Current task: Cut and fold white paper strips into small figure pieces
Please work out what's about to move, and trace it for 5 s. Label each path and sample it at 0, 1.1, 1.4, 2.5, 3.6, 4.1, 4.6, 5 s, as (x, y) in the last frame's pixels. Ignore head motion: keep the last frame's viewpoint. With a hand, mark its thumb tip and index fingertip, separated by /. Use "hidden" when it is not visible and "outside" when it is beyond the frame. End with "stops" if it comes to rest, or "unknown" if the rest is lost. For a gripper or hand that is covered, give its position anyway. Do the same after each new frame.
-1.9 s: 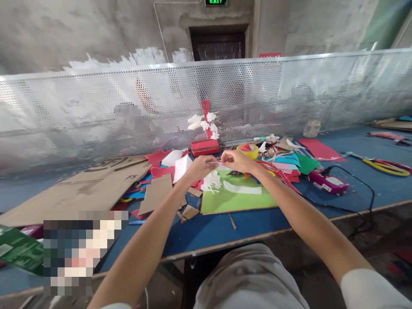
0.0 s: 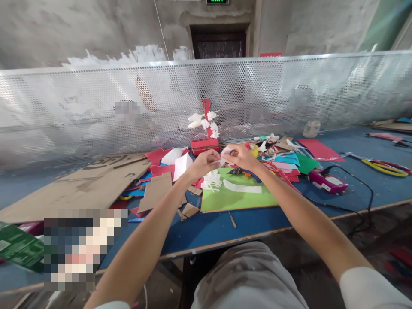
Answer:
left hand: (221, 165)/(219, 161) (222, 165)/(225, 162) (219, 159)/(218, 157) (215, 158)/(216, 158) (216, 162)/(218, 161) (217, 161)/(217, 164) stops
right hand: (223, 156)/(223, 157) (223, 159)/(223, 156) (221, 160)/(219, 152) (222, 158)/(220, 156) (222, 161)/(221, 160) (220, 169)/(216, 161) (220, 160)/(218, 159) (219, 159)/(219, 160)

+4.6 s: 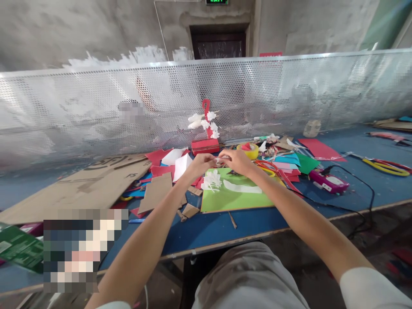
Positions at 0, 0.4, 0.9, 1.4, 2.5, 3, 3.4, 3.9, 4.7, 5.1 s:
left hand: (219, 160)/(217, 163) (218, 160)/(218, 163) (216, 160)/(218, 162) (215, 159)/(217, 161) (220, 162)/(217, 164) (219, 163)/(218, 165) (218, 164)/(217, 165) (218, 163)/(218, 164) (214, 168)/(214, 168) (210, 175)/(211, 175)
right hand: (220, 160)/(218, 160) (219, 159)/(219, 160) (220, 158)/(220, 160) (220, 155)/(223, 160) (219, 157)/(226, 167) (220, 161)/(220, 161) (220, 159)/(220, 164) (221, 153)/(229, 163) (219, 162)/(225, 170) (222, 178)/(227, 178)

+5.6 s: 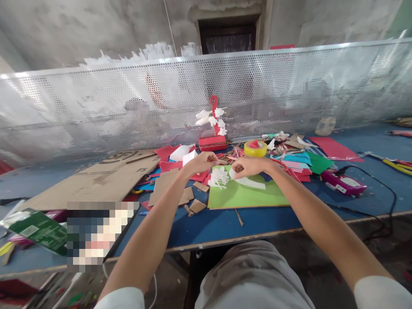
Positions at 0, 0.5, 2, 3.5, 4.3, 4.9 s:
long white paper strip: (247, 182) (236, 173) (228, 160) (231, 154) (224, 154) (223, 156)
left hand: (220, 163)/(218, 163) (229, 158)/(226, 156) (225, 160)/(225, 160) (226, 164)/(228, 155) (224, 155)/(225, 153) (222, 153)/(221, 150)
right hand: (235, 177)/(238, 177) (229, 166)/(229, 161) (231, 162)/(224, 160) (230, 152)/(230, 153) (228, 160)/(224, 150) (225, 156)/(225, 158)

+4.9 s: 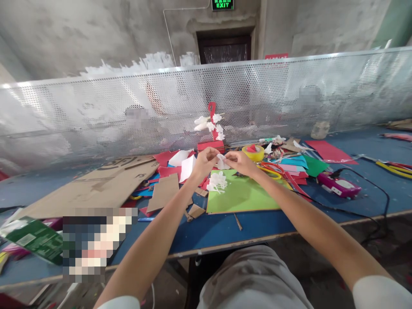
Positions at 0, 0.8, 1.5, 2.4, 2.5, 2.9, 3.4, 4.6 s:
left hand: (220, 158)/(219, 155) (217, 160)/(221, 156) (217, 163)/(223, 158) (224, 163)/(221, 165) stops
right hand: (223, 160)/(223, 162) (224, 168)/(222, 165) (226, 163)/(226, 164) (225, 169)/(221, 164) (225, 166)/(222, 164) (224, 162)/(222, 162) (224, 160)/(224, 161) (225, 156)/(232, 167)

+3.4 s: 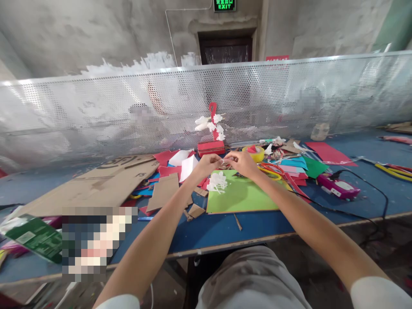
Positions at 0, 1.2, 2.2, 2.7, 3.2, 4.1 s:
right hand: (224, 160)/(225, 161) (226, 156)/(232, 167) (224, 163)/(227, 168) (225, 163)/(225, 164) (226, 163)/(225, 162) (227, 157)/(231, 163)

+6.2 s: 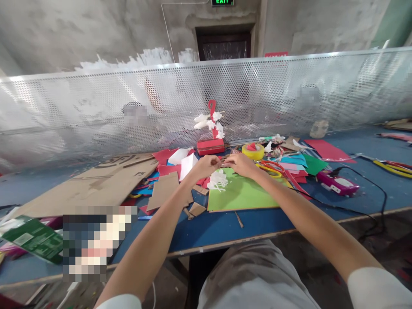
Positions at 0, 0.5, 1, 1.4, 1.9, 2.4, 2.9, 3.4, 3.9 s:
left hand: (220, 165)/(220, 167) (219, 172)/(218, 168) (213, 171)/(216, 171) (212, 164)/(216, 161) (217, 164)/(219, 157) (217, 163)/(221, 156) (213, 174)/(217, 174) (215, 168)/(216, 169) (220, 163)/(219, 163)

